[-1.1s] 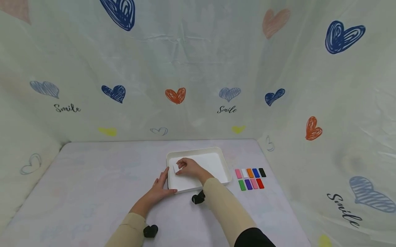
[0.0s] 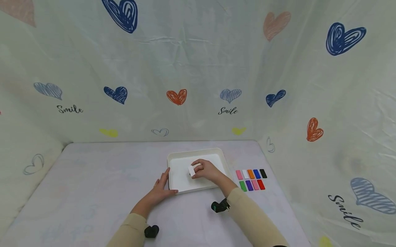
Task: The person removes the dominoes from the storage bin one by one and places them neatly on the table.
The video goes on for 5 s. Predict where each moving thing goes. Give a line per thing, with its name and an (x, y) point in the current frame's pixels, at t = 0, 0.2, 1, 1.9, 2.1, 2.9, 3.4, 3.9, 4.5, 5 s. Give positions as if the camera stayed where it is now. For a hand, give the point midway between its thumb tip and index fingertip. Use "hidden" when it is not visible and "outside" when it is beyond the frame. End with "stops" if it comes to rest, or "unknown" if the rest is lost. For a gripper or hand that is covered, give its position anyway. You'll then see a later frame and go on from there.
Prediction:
white domino: (192, 171) (195, 171) (214, 173) (239, 180) (245, 180) (264, 182) (267, 183) stops
right hand: (189, 173) (192, 174) (213, 175) (239, 182) (245, 183) (263, 184) (268, 186) stops

